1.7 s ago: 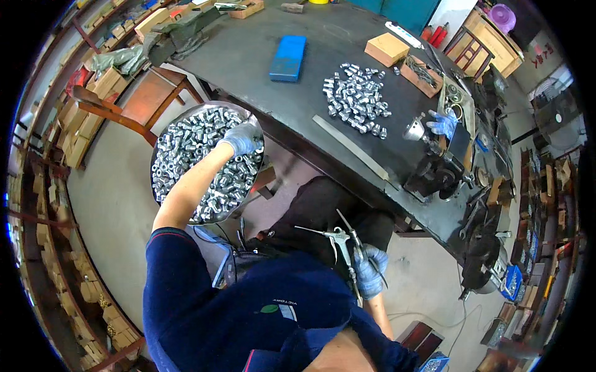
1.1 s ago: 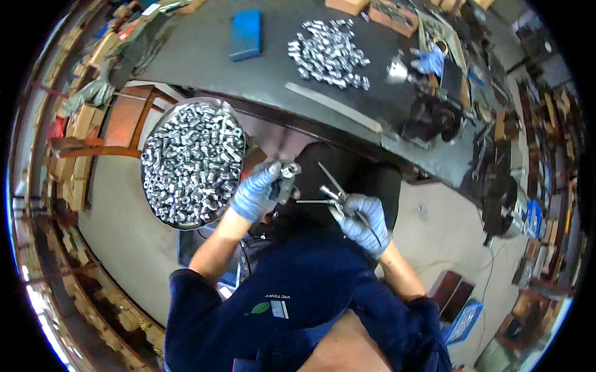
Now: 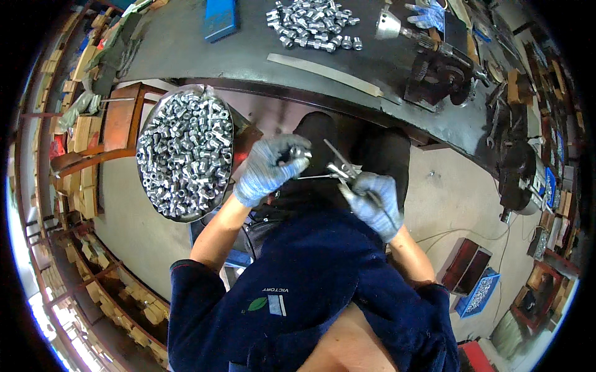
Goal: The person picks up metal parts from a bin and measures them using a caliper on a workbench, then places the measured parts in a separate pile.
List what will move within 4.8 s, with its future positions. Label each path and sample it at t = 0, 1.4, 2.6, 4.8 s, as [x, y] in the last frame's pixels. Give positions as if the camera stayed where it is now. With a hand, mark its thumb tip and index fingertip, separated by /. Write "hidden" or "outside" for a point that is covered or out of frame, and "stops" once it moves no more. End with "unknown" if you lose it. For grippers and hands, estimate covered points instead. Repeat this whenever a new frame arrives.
thin metal file and plug gauge: [352, 177] [364, 181] [342, 179] [359, 173]
silver metal fitting: [300, 153] [299, 4] hidden hidden
silver metal fitting: hidden hidden [229, 141] [303, 109]
left hand: [305, 162]/[306, 147] [304, 5]/outside [224, 134]/[234, 131] [306, 113]/[303, 111]
right hand: [338, 190]/[355, 196] [348, 194]/[366, 203] [331, 200]/[352, 203] [338, 186]/[359, 196]

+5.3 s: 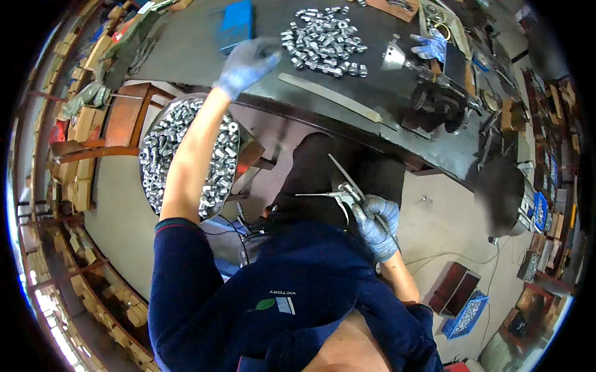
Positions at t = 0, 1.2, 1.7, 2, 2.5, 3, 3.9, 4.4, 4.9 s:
thin metal file and plug gauge: [360, 197] [339, 196] [340, 198] [336, 202] [342, 198] [337, 219] [315, 213] [313, 193] [355, 193]
silver metal fitting: hidden [242, 139] [295, 184] [300, 187] [300, 176] [290, 169] [274, 157] [300, 168] [325, 58]
left hand: [275, 57]/[275, 44] [239, 136]/[245, 132] [287, 169]/[304, 180] [303, 182]/[307, 179] [306, 185]/[309, 173] [294, 169]/[297, 159] [277, 161]/[279, 151] [301, 175]/[304, 160] [332, 67]/[326, 57]
right hand: [348, 208]/[361, 217] [326, 213]/[346, 218] [317, 213]/[338, 215] [315, 213]/[335, 215] [323, 210]/[341, 213] [317, 242]/[342, 241] [293, 233]/[315, 232] [295, 202]/[311, 203] [337, 206]/[356, 215]

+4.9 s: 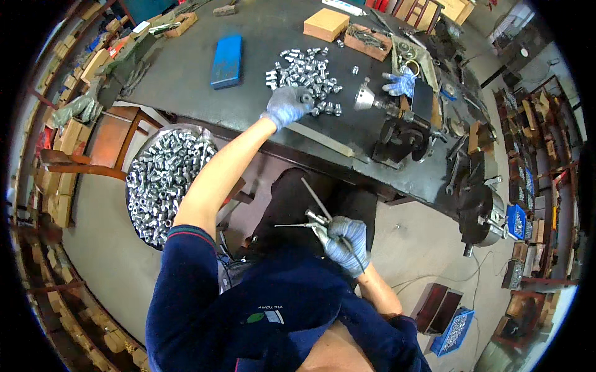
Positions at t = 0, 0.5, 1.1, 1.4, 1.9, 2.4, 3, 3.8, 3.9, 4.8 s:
thin metal file and plug gauge: [331, 220] [325, 223] [326, 226] [326, 226] [320, 225] [316, 227] [324, 221] [298, 222] [311, 225] [327, 226]
silver metal fitting: hidden hidden [214, 148] [216, 152] [231, 170] [278, 212] [279, 197] [282, 199] [276, 185] hidden
left hand: [311, 107]/[307, 97] [217, 137]/[217, 127] [218, 149]/[214, 146] [219, 152]/[214, 149] [223, 163]/[232, 159] [278, 210]/[284, 206] [286, 205]/[286, 196] [282, 200]/[283, 190] [278, 187]/[280, 179] [234, 111]/[234, 102]
right hand: [315, 232]/[332, 240] [315, 234]/[330, 241] [316, 237]/[330, 244] [314, 240]/[330, 245] [306, 240]/[324, 243] [295, 237]/[315, 240] [305, 236]/[324, 239] [282, 237]/[298, 238] [292, 240]/[311, 243] [316, 237]/[333, 245]

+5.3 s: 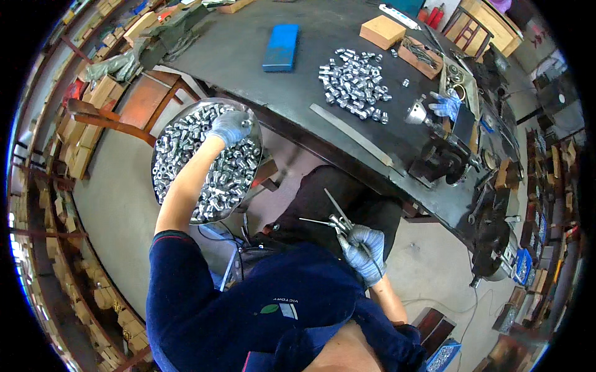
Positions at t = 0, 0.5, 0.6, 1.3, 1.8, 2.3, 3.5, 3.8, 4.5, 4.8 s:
thin metal file and plug gauge: [351, 227] [351, 228] [345, 227] [346, 229] [353, 239] [329, 226] [353, 219] [355, 218] [356, 226] [356, 226]
silver metal fitting: [246, 123] [250, 126] [268, 154] [317, 210] [305, 186] [313, 197] [340, 202] [305, 164] hidden hidden
left hand: [249, 126]/[244, 120] [256, 134]/[253, 127] [267, 149]/[272, 147] [321, 216]/[321, 207] [310, 191]/[315, 181] [313, 200]/[318, 191] [343, 202]/[347, 200] [304, 163]/[308, 164] [238, 139]/[237, 133] [243, 139]/[237, 135]
right hand: [338, 235]/[351, 245] [334, 240]/[351, 247] [330, 238]/[348, 244] [325, 237]/[341, 242] [333, 257]/[355, 261] [309, 237]/[326, 241] [340, 218]/[350, 224] [346, 222]/[352, 230] [344, 227]/[352, 236] [344, 228]/[354, 238]

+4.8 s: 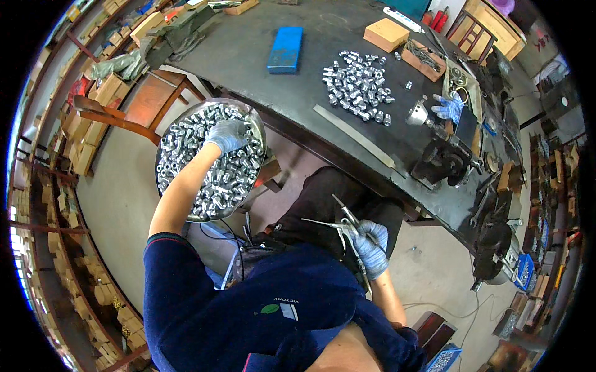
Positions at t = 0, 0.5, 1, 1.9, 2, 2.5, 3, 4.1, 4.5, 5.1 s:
thin metal file and plug gauge: [358, 226] [357, 226] [349, 225] [359, 228] [358, 232] [332, 228] [370, 228] [360, 228] [362, 230] [354, 230]
silver metal fitting: hidden [246, 126] [312, 205] [309, 189] [304, 188] [311, 195] [338, 135] hidden hidden hidden
silver metal fitting: hidden hidden hidden hidden hidden hidden hidden hidden [225, 140] [262, 158]
left hand: [247, 139]/[241, 135] [254, 133]/[254, 131] [307, 192]/[317, 204] [316, 198]/[318, 189] [309, 193]/[313, 183] [311, 200]/[317, 189] [340, 142]/[337, 135] [228, 149]/[226, 141] [226, 153]/[229, 145] [260, 154]/[264, 149]
right hand: [346, 228]/[356, 238] [343, 231]/[354, 241] [328, 234]/[347, 240] [339, 237]/[355, 243] [339, 249]/[359, 253] [315, 242]/[332, 247] [349, 233]/[362, 242] [347, 236]/[357, 243] [350, 236]/[359, 245] [336, 240]/[352, 248]

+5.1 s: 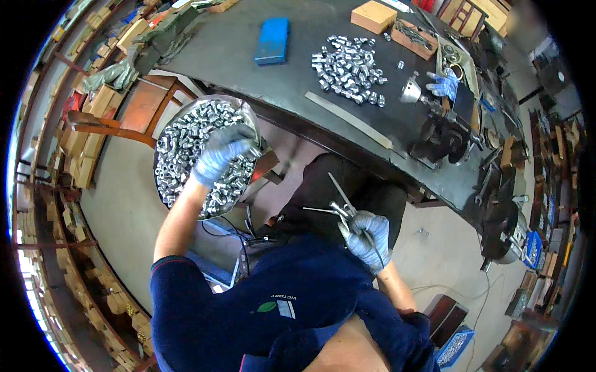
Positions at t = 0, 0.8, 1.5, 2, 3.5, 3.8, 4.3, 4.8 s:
thin metal file and plug gauge: [355, 215] [341, 211] [349, 221] [328, 214] [356, 213] [359, 219] [355, 215] [350, 210]
silver metal fitting: [254, 151] [311, 196] [299, 179] [311, 188] hidden hidden hidden hidden
silver metal fitting: hidden hidden hidden hidden hidden [244, 142] [257, 141] [304, 185]
left hand: [252, 147]/[256, 141] [318, 198]/[318, 189] [300, 181]/[303, 173] [313, 191]/[312, 182] [230, 142]/[225, 137] [252, 146]/[237, 146] [260, 147]/[262, 140] [306, 192]/[310, 181]
right hand: [337, 227]/[354, 234] [320, 220]/[340, 226] [332, 241]/[354, 242] [311, 225]/[328, 229] [345, 221]/[357, 230] [345, 226]/[358, 233] [341, 226]/[356, 235] [329, 218]/[348, 224]

